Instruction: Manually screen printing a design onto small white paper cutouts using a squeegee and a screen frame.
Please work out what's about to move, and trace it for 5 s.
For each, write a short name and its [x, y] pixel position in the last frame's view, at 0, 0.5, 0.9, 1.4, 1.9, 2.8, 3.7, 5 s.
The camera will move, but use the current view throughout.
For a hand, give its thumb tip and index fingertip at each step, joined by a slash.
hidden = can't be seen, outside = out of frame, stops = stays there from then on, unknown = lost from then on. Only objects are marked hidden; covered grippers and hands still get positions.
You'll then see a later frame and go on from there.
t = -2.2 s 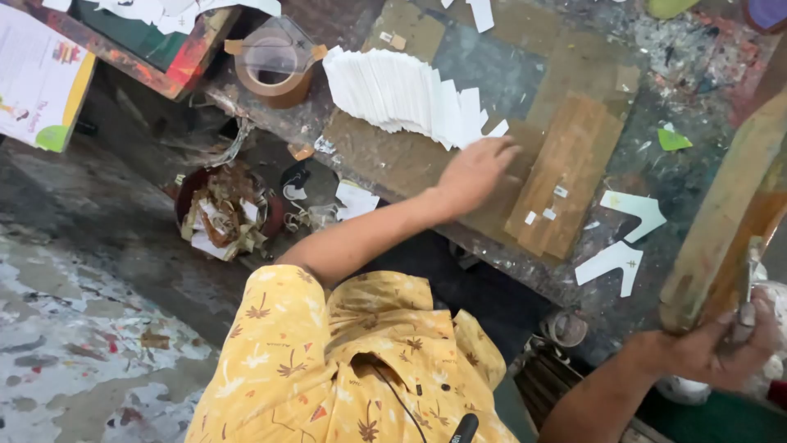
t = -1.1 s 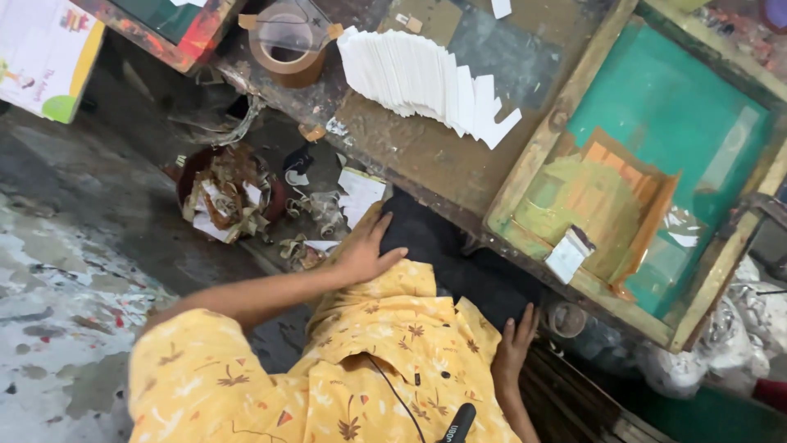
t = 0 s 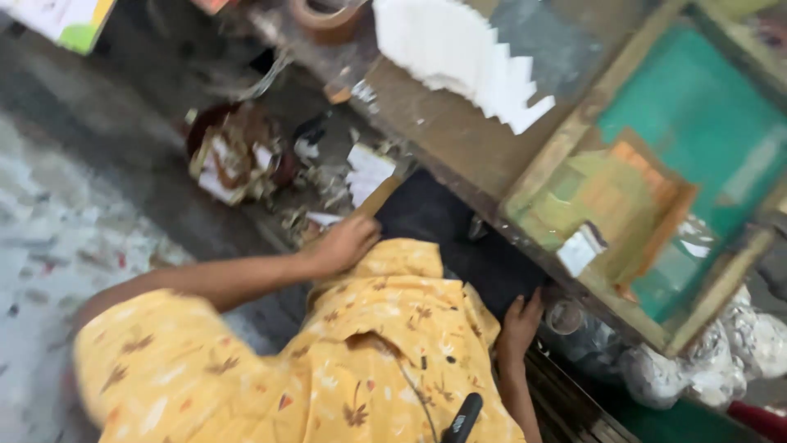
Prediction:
left hand: [376, 239]/[374, 233] [391, 254]/[417, 240] [353, 266]/[361, 252] [385, 249]/[386, 238] [380, 252]/[381, 241] [356, 253]/[363, 246] [372, 191]/[363, 183] [360, 177]/[364, 168]
right hand: [520, 295]/[539, 286] [515, 297]/[533, 286] [514, 298]/[532, 288] [515, 298]/[532, 288] [514, 299]/[529, 289] [515, 299]/[531, 290] [374, 193]/[370, 178] [372, 184]/[364, 161]

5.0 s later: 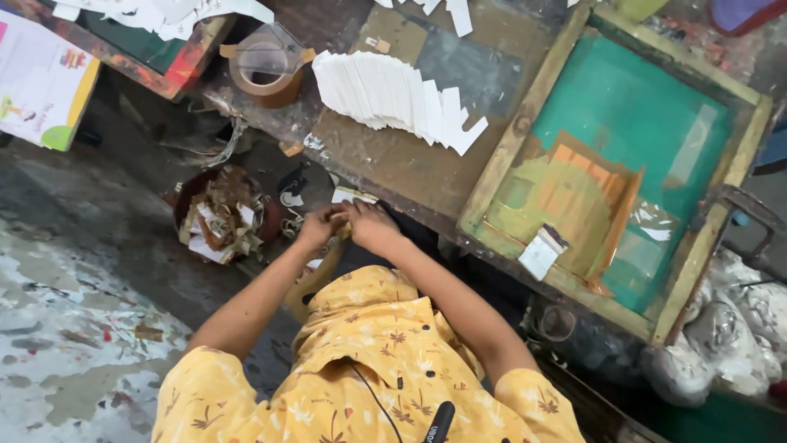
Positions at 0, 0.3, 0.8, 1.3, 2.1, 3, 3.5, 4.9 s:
small yellow and red packet: [343, 226] [341, 230] [335, 219] [340, 218] [352, 211] [342, 205] [346, 198] [355, 189]
left hand: [343, 218]/[346, 208] [343, 222]/[351, 215] [328, 211]/[329, 212] [338, 208]/[333, 199] [344, 204]/[336, 203] [342, 216]/[341, 209] [347, 217]/[349, 214] [319, 181]/[322, 184]
right hand: [354, 224]/[343, 204] [350, 221]/[345, 205] [354, 225]/[344, 215] [352, 213]/[351, 212] [352, 201]/[353, 192] [355, 213]/[356, 191] [362, 208]/[358, 183] [370, 200]/[370, 182]

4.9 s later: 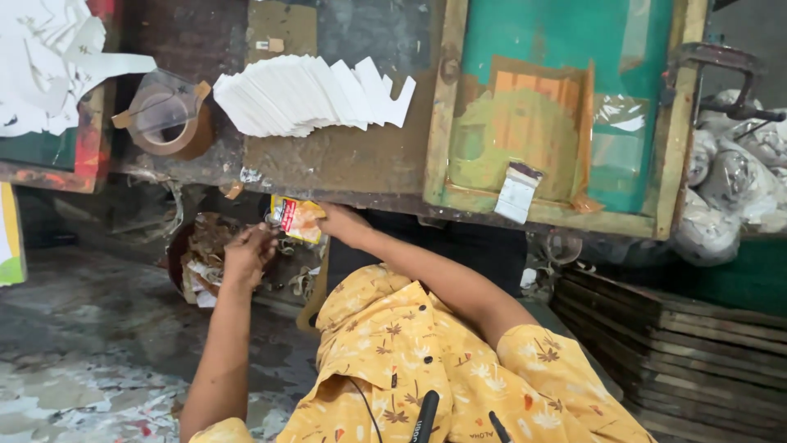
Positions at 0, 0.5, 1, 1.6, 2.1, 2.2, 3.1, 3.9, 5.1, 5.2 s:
wooden screen frame with green mesh: [566, 84] [566, 84] [566, 84] [566, 84] [566, 84] [566, 84] [566, 84] [566, 84] [727, 195] [724, 197]
small yellow and red packet: [299, 219] [283, 227] [137, 206] hidden hidden hidden hidden hidden hidden hidden
left hand: [263, 226]/[268, 227] [270, 229]/[276, 230] [115, 208]/[131, 215] [245, 244]/[246, 237] [324, 276]/[322, 266] [321, 282]/[320, 273] outside [450, 188]/[434, 154] [507, 265]/[550, 179] unknown
right hand: [318, 223]/[311, 205] [305, 230]/[304, 215] [368, 244]/[360, 230] [420, 238]/[416, 229] [420, 237]/[416, 226] [420, 238]/[417, 227] [423, 248]/[419, 238] [518, 249]/[516, 241] [738, 276]/[756, 258] [737, 273]/[757, 256]

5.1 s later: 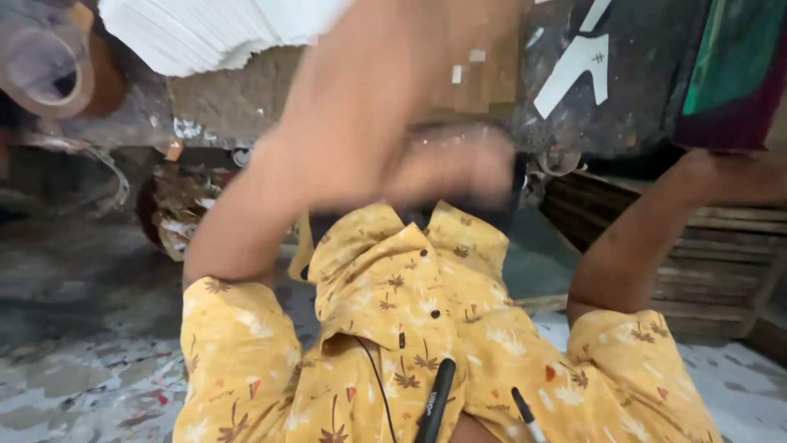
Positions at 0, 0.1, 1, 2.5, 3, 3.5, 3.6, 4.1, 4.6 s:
wooden screen frame with green mesh: [742, 68] [739, 72] [745, 107] [560, 77] [584, 93] [701, 104] [690, 106] [698, 118] [601, 96]
small white squeegee: hidden hidden hidden [463, 61] [638, 108] [750, 97] [736, 104] [734, 101] [564, 83]
white paper cutout: hidden hidden [419, 33] hidden [439, 54] hidden hidden hidden hidden
right hand: [749, 165]/[771, 141] [748, 161]/[772, 138] [738, 126]/[759, 111] [472, 97]/[456, 80] [629, 109]/[643, 87] [748, 149]/[730, 139] [742, 133]/[716, 134] [689, 132]/[749, 127] [571, 115]/[571, 89]

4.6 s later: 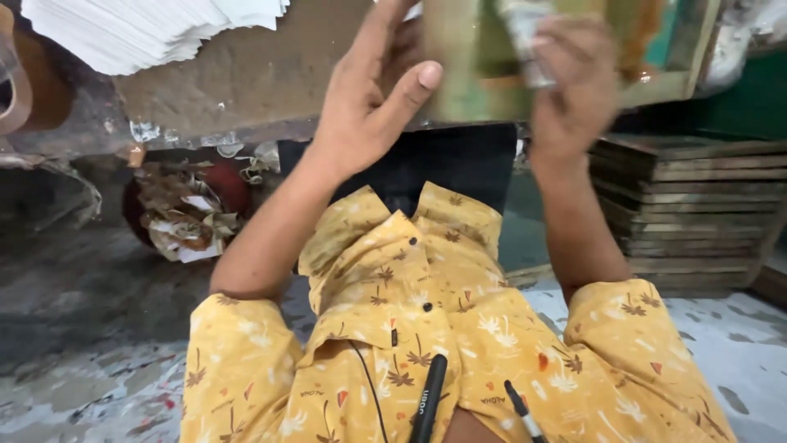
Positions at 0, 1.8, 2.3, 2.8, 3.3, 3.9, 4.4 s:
wooden screen frame with green mesh: [553, 47] [654, 31] [657, 57] [541, 50] [527, 44] [561, 53] [662, 45]
small white squeegee: [529, 34] [730, 37] [737, 57] [517, 39] [424, 29] [625, 55] [737, 56]
right hand: [537, 70]/[533, 41] [702, 62]/[717, 37] [721, 68]/[753, 37] [535, 62]/[532, 37] [440, 55]/[423, 41] [609, 65]/[628, 42] [716, 76]/[728, 57]

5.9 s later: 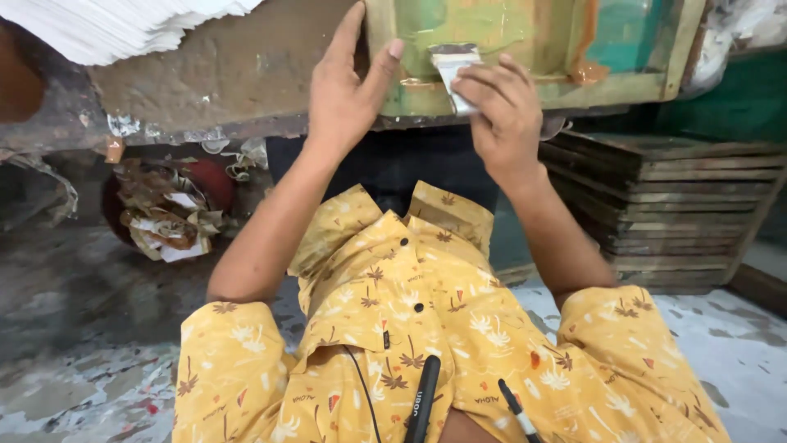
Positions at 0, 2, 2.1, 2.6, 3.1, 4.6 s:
wooden screen frame with green mesh: [535, 43] [670, 54] [674, 53] [672, 66] [541, 49] [665, 43]
small white squeegee: [457, 76] [751, 61] [756, 60] [756, 64] [476, 59] [732, 67]
white paper cutout: hidden hidden [364, 6] [408, 11] hidden hidden
left hand: [396, 44]/[367, 1] outside/[337, 10] [418, 47]/[378, 23] [481, 91]/[451, 3] [406, 50]/[387, 2] unknown
right hand: [485, 94]/[464, 75] [735, 79]/[769, 42] [732, 77]/[767, 39] [743, 75]/[784, 39] [494, 96]/[477, 71] [722, 75]/[749, 48]

